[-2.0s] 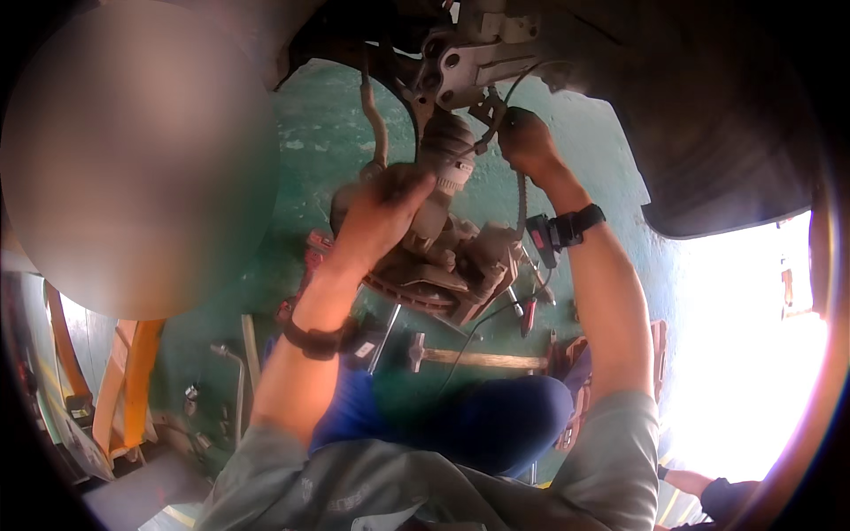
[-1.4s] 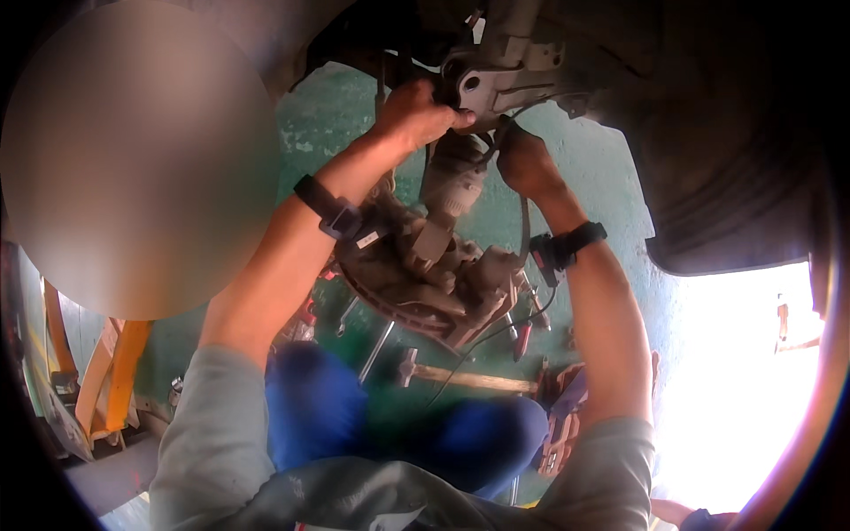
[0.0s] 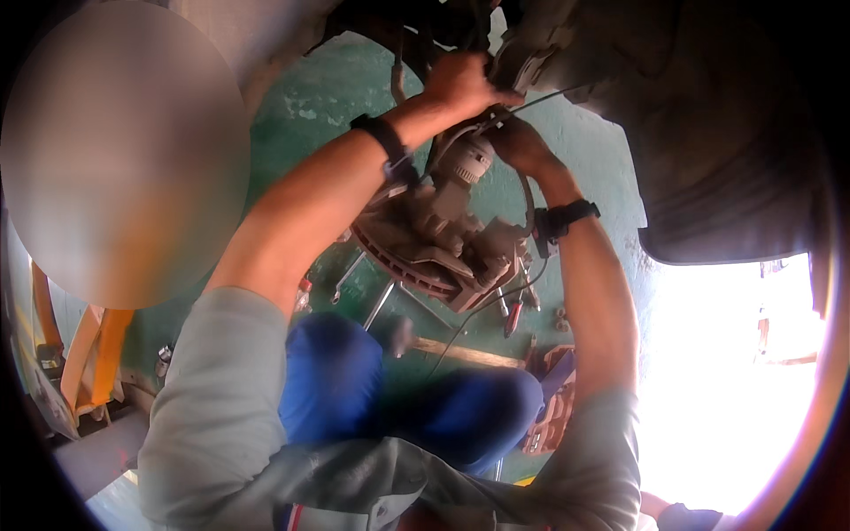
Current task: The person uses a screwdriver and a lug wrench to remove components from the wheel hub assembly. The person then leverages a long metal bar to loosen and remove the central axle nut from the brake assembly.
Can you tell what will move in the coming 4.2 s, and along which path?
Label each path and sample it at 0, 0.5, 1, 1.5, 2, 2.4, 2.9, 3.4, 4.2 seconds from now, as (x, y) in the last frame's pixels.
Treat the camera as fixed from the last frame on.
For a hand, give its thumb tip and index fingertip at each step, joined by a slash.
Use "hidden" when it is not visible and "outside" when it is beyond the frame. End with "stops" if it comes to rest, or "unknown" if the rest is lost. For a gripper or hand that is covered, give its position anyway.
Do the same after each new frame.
suspension strut with bolt-hole bracket: (518, 64) (523, 55) (533, 64) (525, 53) (531, 43) (531, 35) (538, 55) hidden hidden
short chrome socket extension: (502, 303) (502, 303) (502, 303) (502, 303) (502, 303) (502, 303) (502, 303) (502, 303) (440, 299)
left hand: (518, 106)/(483, 71) (491, 67)/(495, 75) (505, 76)/(501, 82) (486, 84)/(475, 97) (497, 70)/(499, 71) (487, 79)/(483, 83) (439, 132)/(442, 128) (410, 391)/(406, 369) (340, 280)/(335, 276)
right hand: (484, 130)/(480, 122) (536, 117)/(556, 111) (504, 61)/(536, 22) (498, 47)/(527, 18) (501, 53)/(534, 24) (505, 49)/(542, 26) (521, 170)/(523, 180) (589, 266)/(581, 267) (441, 321)/(452, 302)

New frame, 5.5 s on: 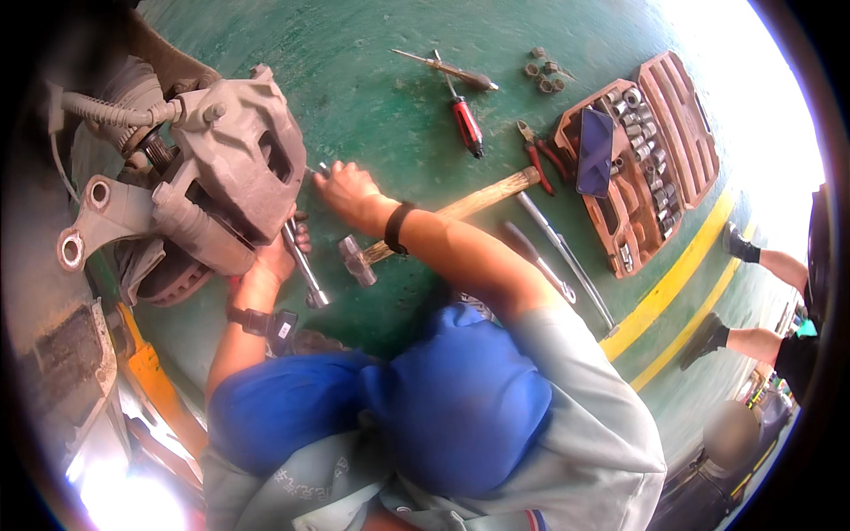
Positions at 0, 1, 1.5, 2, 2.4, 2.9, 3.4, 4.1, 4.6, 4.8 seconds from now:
wooden-handled hammer: (449, 215) (449, 215) (449, 215) (449, 215) (449, 215) (449, 215) (449, 215) (449, 215) (396, 264) (394, 267)
red-handled screwdriver: (464, 117) (464, 117) (464, 117) (464, 117) (414, 188) hidden hidden hidden (388, 261) (380, 260)
brown-handled screwdriver: (454, 72) (454, 72) (454, 72) (444, 68) (443, 141) hidden hidden hidden (394, 280) (391, 287)
bunch of steel wrenches and extension bar: (303, 263) (304, 273) (307, 264) (300, 275) (280, 291) (217, 343) (237, 376) (227, 376) (232, 354) (225, 327)
short chrome socket extension: (324, 170) (309, 226) (303, 257) (290, 269) (273, 280) (228, 342) (257, 373) (244, 370) hidden hidden
left hand: (289, 204)/(303, 217) (288, 204)/(318, 210) (302, 231)/(316, 230) (285, 236)/(303, 234) (257, 250)/(273, 251) (211, 316)/(223, 314) (230, 359)/(241, 347) (224, 358)/(231, 345) (218, 338)/(226, 324) (207, 296)/(213, 285)
right hand: (337, 191)/(327, 174) (318, 225)/(316, 193) (329, 267)/(330, 262) (448, 100)/(466, 78) (428, 169)/(433, 166) (380, 192)/(384, 179) (442, 226)/(425, 207) (421, 270)/(431, 260) (423, 272)/(426, 258) (416, 275)/(413, 256)

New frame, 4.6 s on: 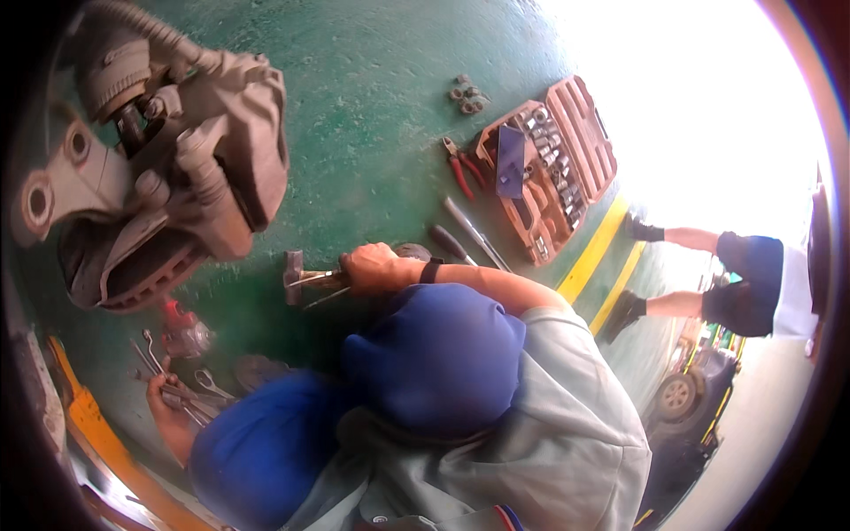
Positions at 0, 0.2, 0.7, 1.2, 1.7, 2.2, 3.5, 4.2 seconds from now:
wooden-handled hammer: (332, 279) (328, 283) (320, 290) (342, 277) (343, 277) (335, 280) (337, 264) (441, 244)
red cordless impact wrench: (182, 329) (182, 329) (182, 329) (182, 329) (207, 316) (213, 303) (213, 309) (215, 346)
red-handled screwdriver: (325, 276) (322, 272) (316, 260) (295, 272) (295, 271) (295, 273) (298, 275) hidden
brown-handled screwdriver: (332, 295) (332, 300) (323, 303) (324, 303) (323, 303) (320, 305) (322, 289) (442, 171)
bunch of steel wrenches and extension bar: (175, 392) (163, 362) (176, 384) (182, 340) (200, 334) (200, 343) (197, 357) (175, 386)
left hand: (157, 376)/(161, 360) (140, 328)/(144, 317) (146, 314)/(148, 319) (159, 300)/(162, 305) (196, 291)/(197, 294) (203, 293)/(206, 298) (206, 333)/(210, 331) (178, 352)/(181, 357)
right hand: (360, 284)/(360, 271) (353, 288)/(348, 269) (345, 285)/(344, 269) (345, 279)/(346, 265) (344, 282)/(340, 266) (329, 280)/(335, 264) (340, 277)/(339, 258) (435, 235)/(430, 219)

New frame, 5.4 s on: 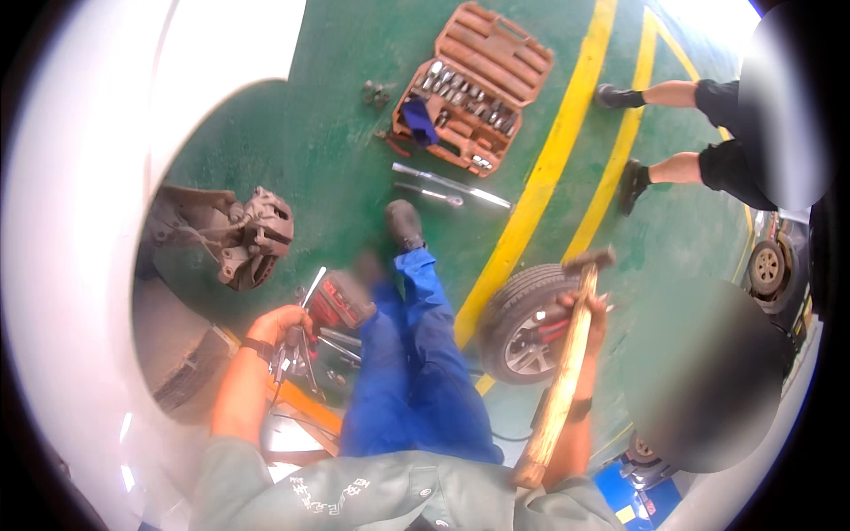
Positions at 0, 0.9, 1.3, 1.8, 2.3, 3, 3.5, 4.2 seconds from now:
wooden-handled hammer: (568, 365) (764, 356) (798, 225) hidden hidden hidden hidden hidden
red cordless impact wrench: (329, 305) (430, 284) (554, 120) (605, 15) outside hidden hidden hidden
red-handled screwdriver: (558, 325) (756, 332) (789, 211) hidden hidden hidden hidden hidden
bunch of steel wrenches and extension bar: (297, 339) (373, 420) (527, 228) (628, 62) (668, 17) hidden hidden hidden
left hand: (306, 318)/(308, 323) (387, 362)/(402, 345) (521, 156)/(535, 160) (601, 23)/(619, 33) outside/(658, 4) unknown
right hand: (595, 298)/(575, 296) (773, 303)/(765, 312) (795, 178)/(789, 184) unknown

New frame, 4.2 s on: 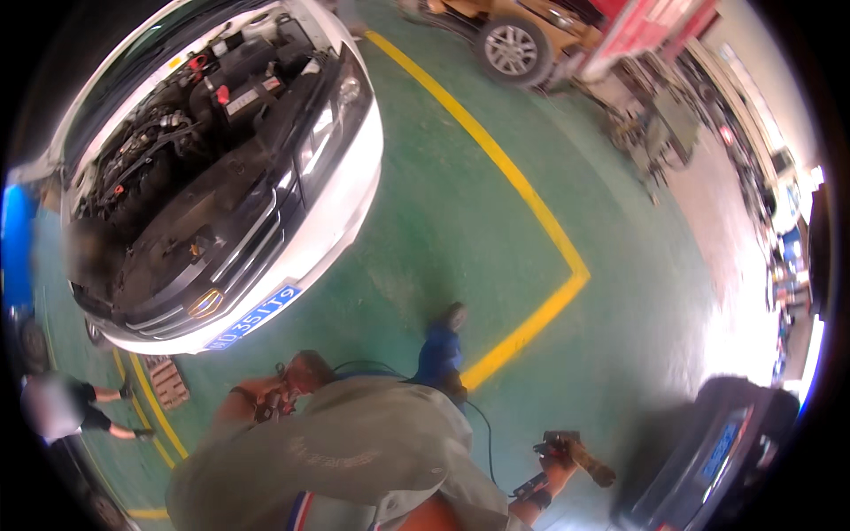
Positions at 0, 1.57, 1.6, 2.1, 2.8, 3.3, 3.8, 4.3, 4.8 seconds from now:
wooden-handled hammer: (579, 455) (556, 40) (551, 37) (486, 3) (422, 34) (409, 66) (408, 79) stops
red cordless impact wrench: (297, 377) (474, 151) (475, 148) (449, 118) (409, 84) (379, 79) (372, 91) stops
brown-handled screwdriver: hidden hidden hidden hidden (382, 3) (377, 23) (373, 42) (370, 58) (369, 60)
bunch of steel wrenches and extension bar: (275, 398) (491, 133) (491, 129) (465, 97) (403, 70) (370, 79) (370, 85) stops
left hand: (284, 391)/(283, 389) (485, 142)/(483, 144) (486, 138)/(484, 140) (459, 109)/(456, 111) (408, 79)/(407, 79) (372, 81)/(373, 84) (370, 88)/(370, 92) (369, 77)/(370, 80) (366, 80)/(367, 85)
right hand: (563, 442)/(560, 442) (529, 21)/(530, 26) (524, 18)/(525, 23) outside/(460, 1) (398, 26)/(402, 28) (387, 59)/(390, 60) (390, 70)/(394, 68) (382, 72)/(384, 72) (384, 73)/(384, 71)

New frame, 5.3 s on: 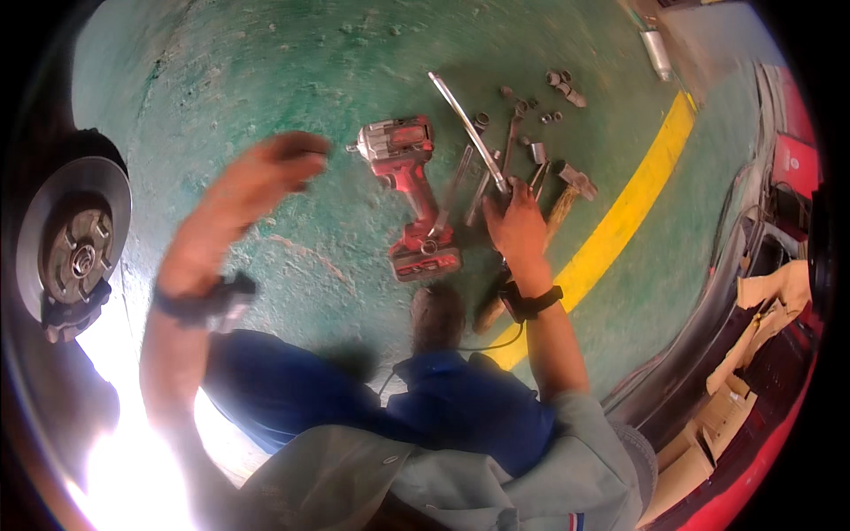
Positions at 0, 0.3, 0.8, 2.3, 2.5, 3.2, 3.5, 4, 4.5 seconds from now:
left hand: (313, 163)/(325, 151) (201, 200)/(198, 185) (210, 245)/(207, 226) (286, 382)/(275, 356) (293, 391)/(283, 357) (274, 424)/(273, 382) (197, 323)/(189, 327) (118, 275)/(121, 267) (118, 272)/(111, 264)
right hand: (490, 199)/(515, 178) (475, 198)/(495, 172) (503, 200)/(500, 182) (403, 126)/(410, 120) (158, 226)/(172, 212) (99, 229)/(104, 225) (49, 190)/(59, 162) (44, 192)/(73, 135) (76, 138)/(114, 105)

